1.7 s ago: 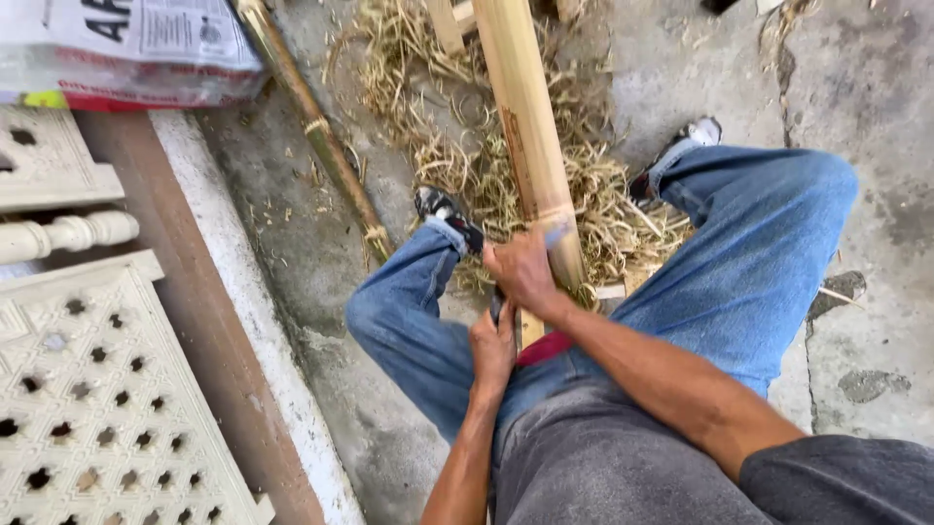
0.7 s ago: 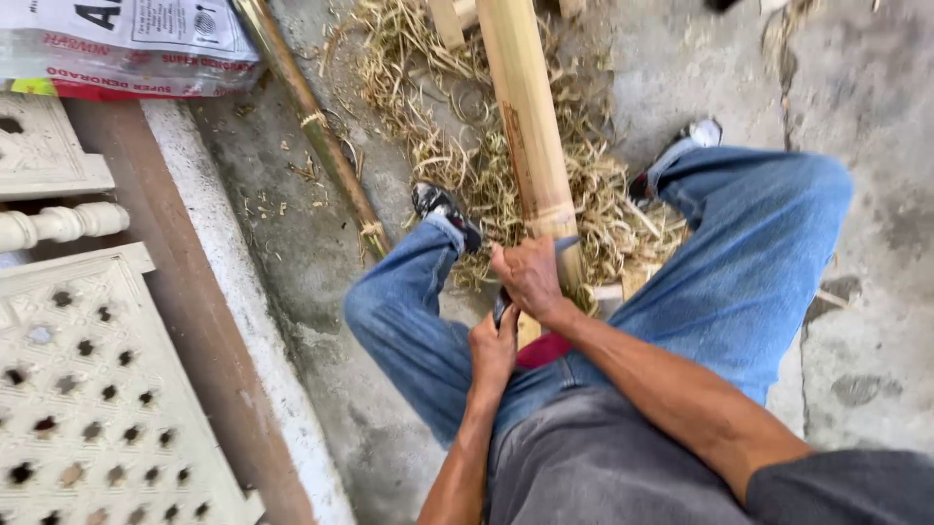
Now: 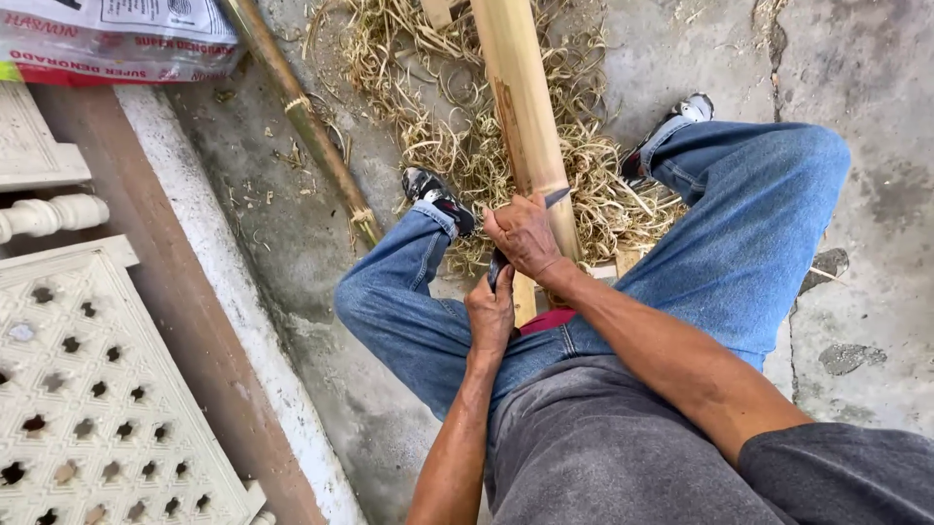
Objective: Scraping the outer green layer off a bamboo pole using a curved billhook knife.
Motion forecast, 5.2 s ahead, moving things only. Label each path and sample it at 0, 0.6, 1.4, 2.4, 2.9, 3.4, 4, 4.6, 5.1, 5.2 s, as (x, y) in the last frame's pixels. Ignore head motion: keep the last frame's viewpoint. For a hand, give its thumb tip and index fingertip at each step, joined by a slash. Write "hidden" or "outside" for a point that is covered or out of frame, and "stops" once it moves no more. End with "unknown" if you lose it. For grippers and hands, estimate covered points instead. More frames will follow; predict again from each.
curved billhook knife: (501, 257) (500, 250) (505, 245) (497, 237) (498, 239) (499, 243) (500, 237) (509, 246) (550, 188) (550, 192)
left hand: (508, 268)/(506, 283) (506, 264)/(501, 275) (507, 263)/(504, 279) (506, 248)/(502, 261) (505, 248)/(501, 259) (503, 263)/(498, 280) (507, 249)/(502, 262) (508, 260)/(502, 283) (534, 211)/(518, 226) (534, 214)/(517, 227)
right hand: (484, 222)/(503, 235) (484, 209)/(506, 228) (489, 206)/(509, 226) (486, 195)/(505, 215) (484, 197)/(504, 216) (490, 208)/(509, 227) (491, 201)/(507, 214) (516, 204)/(524, 218) (576, 188)/(586, 178) (575, 190)/(587, 182)

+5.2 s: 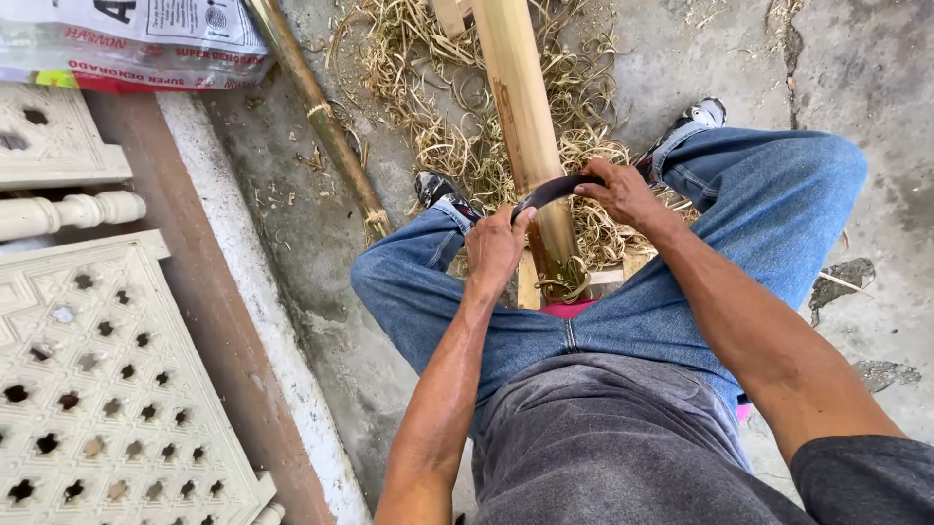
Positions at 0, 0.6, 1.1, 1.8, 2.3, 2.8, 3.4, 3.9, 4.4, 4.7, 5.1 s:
curved billhook knife: (549, 190) (553, 199) (565, 268) (570, 259) (569, 271) (385, 173) (503, 204) (499, 207) (427, 211) (401, 262) (358, 233)
thick scraped bamboo pole: (525, 122) (525, 122) (525, 122) (525, 122) (525, 122) (525, 122) (483, 42) (477, 45) (499, 88) (498, 98) (500, 90)
left hand: (532, 210)/(516, 224) (537, 221)/(519, 234) (552, 278)/(533, 283) (553, 267)/(536, 277) (556, 282)/(540, 286) (441, 232)/(447, 249) (507, 204)/(519, 226) (501, 204)/(502, 225) (456, 218)/(457, 225) (418, 248)/(418, 256) (409, 265)/(410, 273)
right hand: (574, 188)/(585, 180) (579, 204)/(588, 203) (597, 268)/(607, 268) (610, 263)/(622, 261) (619, 284)/(624, 277) (557, 208)/(585, 190) (497, 192)/(543, 174) (495, 190)/(529, 166) (506, 192)/(552, 168) stops

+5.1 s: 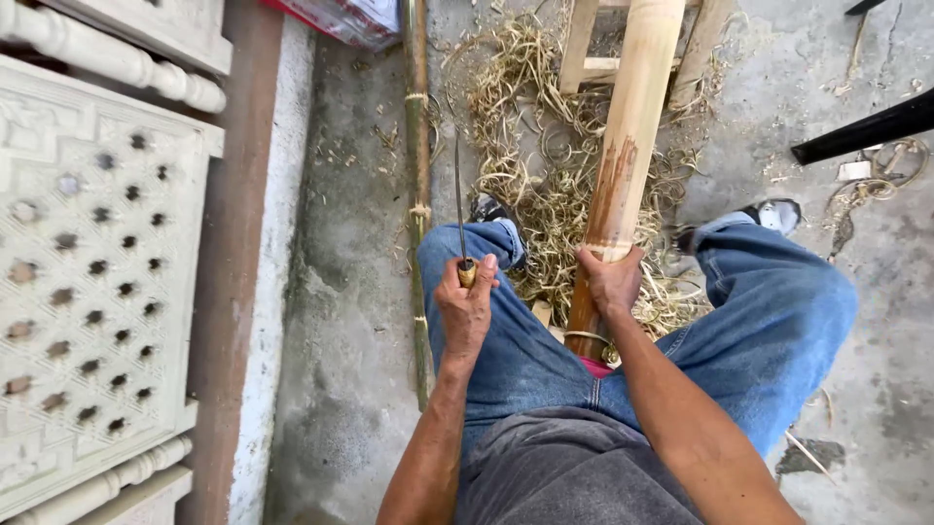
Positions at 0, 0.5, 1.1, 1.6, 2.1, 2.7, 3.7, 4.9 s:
curved billhook knife: (460, 211) (497, 186) (499, 193) (527, 218) (554, 127) (660, 187) (659, 170) (652, 197)
thick scraped bamboo pole: (628, 157) (638, 156) (642, 160) (637, 169) (639, 170) (638, 193) stops
left hand: (490, 258)/(482, 267) (530, 250)/(522, 260) (528, 252)/(520, 260) (542, 258)/(522, 265) (551, 205)/(532, 205) (625, 193)/(601, 204) (633, 173)/(607, 183) (624, 206)/(605, 211)
right hand: (577, 249)/(623, 250) (580, 249)/(625, 250) (587, 249)/(631, 249) (588, 256)/(631, 258) (597, 255)/(638, 253) (744, 159)/(759, 173) (669, 176)/(700, 187) (675, 207)/(678, 206)

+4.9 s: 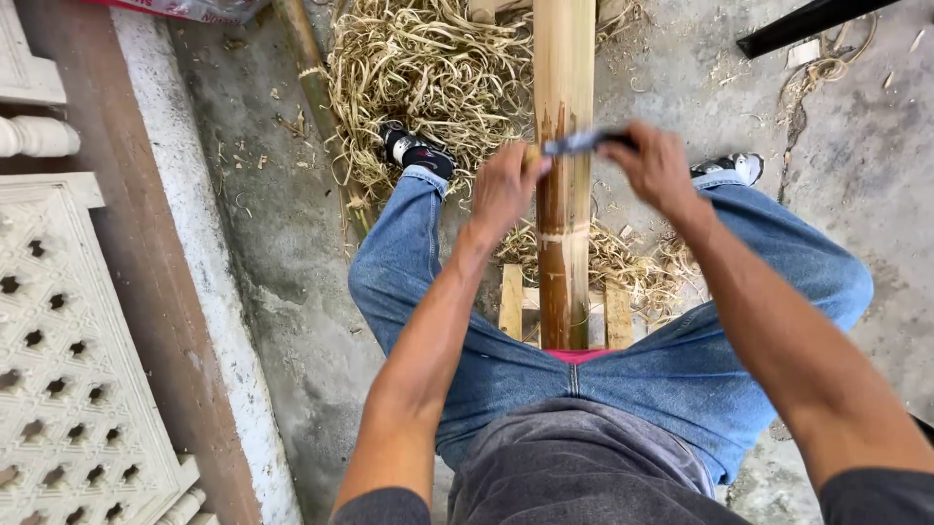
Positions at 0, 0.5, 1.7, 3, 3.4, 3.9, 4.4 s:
curved billhook knife: (576, 143) (577, 108) (562, 288) (564, 210) (556, 275) (555, 46) (558, 144)
left hand: (548, 162)/(528, 171) (551, 128)/(531, 123) (543, 297)/(527, 295) (543, 230)/(522, 222) (538, 284)/(521, 280) (528, 71)/(507, 74) (535, 164)/(512, 157)
right hand: (604, 149)/(608, 144) (599, 110)/(616, 114) (584, 291)/(600, 291) (578, 215)/(605, 213) (578, 271)/(594, 270) (578, 64)/(594, 60) (574, 154)/(594, 149)

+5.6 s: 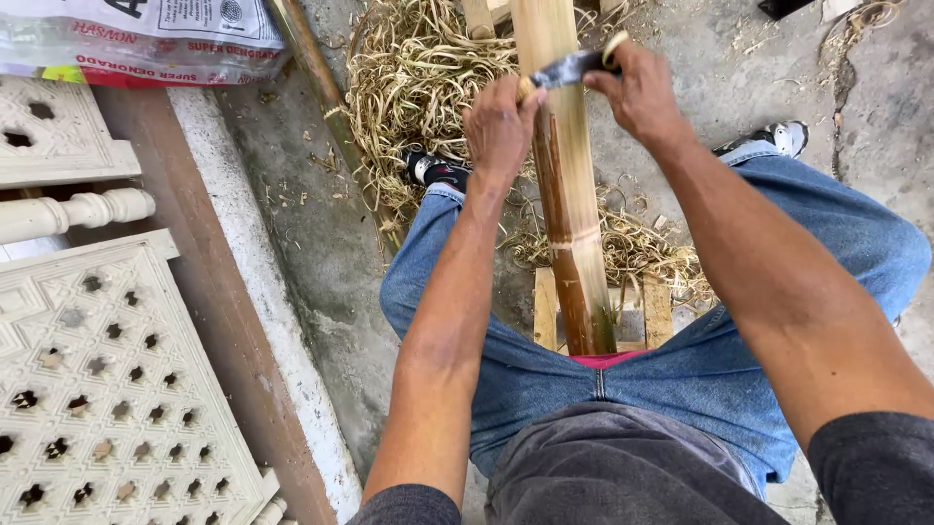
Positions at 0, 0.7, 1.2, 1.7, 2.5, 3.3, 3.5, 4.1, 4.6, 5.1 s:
curved billhook knife: (569, 69) (589, 234) (589, 205) (582, 216) (594, 205) (592, 215) (594, 214) (596, 213) (603, 211) (619, 253)
left hand: (545, 90)/(523, 93) (572, 261)/(550, 256) (569, 231)/(547, 231) (562, 243)/(545, 240) (573, 237)/(553, 234) (570, 239)/(549, 237) (569, 239)/(549, 239) (571, 239)/(551, 236) (576, 242)/(559, 241) (581, 280)/(565, 282)
right hand: (589, 74)/(602, 66) (609, 246)/(618, 239) (606, 209)/(616, 199) (606, 219)/(622, 219) (615, 213)/(628, 207) (619, 225)/(638, 227) (617, 220)/(643, 219) (622, 218)/(650, 218) (630, 219)/(659, 219) (670, 235)/(695, 234)

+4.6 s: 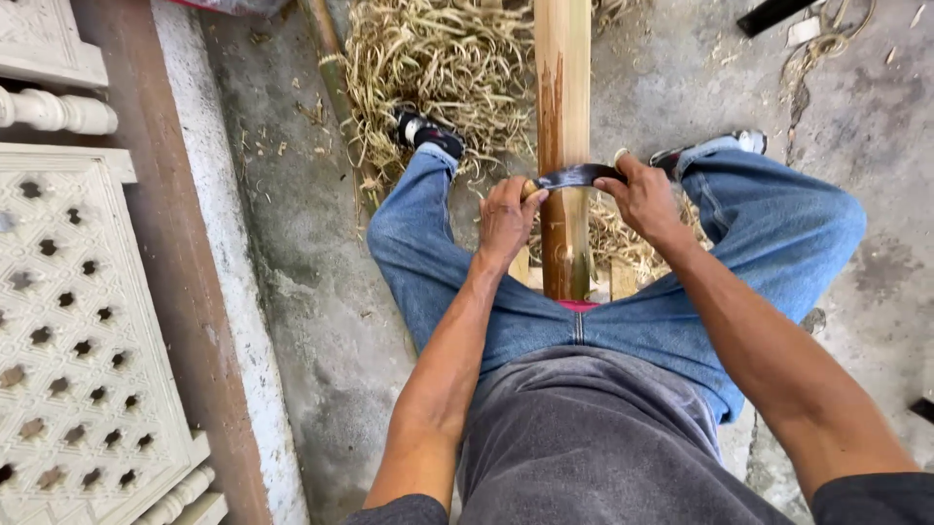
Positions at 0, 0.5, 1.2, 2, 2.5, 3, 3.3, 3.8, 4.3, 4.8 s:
curved billhook knife: (574, 176) (584, 219) outside (574, 169) (573, 241) (577, 13) (574, 102) (568, 221) (569, 213) (523, 201)
left hand: (547, 202)/(531, 202) (548, 239)/(532, 242) (540, 20)/(523, 26) (550, 183)/(533, 182) (548, 252)/(532, 254) (554, 37)/(534, 38) (551, 118)/(533, 119) (549, 241)/(532, 241) (543, 229)/(528, 226) (488, 247)/(479, 256)
right hand: (597, 187)/(622, 191) (630, 206)/(651, 211) (590, 7)/(621, 7) (595, 177)/(629, 182) (597, 245)/(617, 250) (604, 26)/(628, 25) (600, 107)/(622, 113) (595, 236)/(618, 239) (598, 218)/(615, 225) (636, 227)/(642, 221)

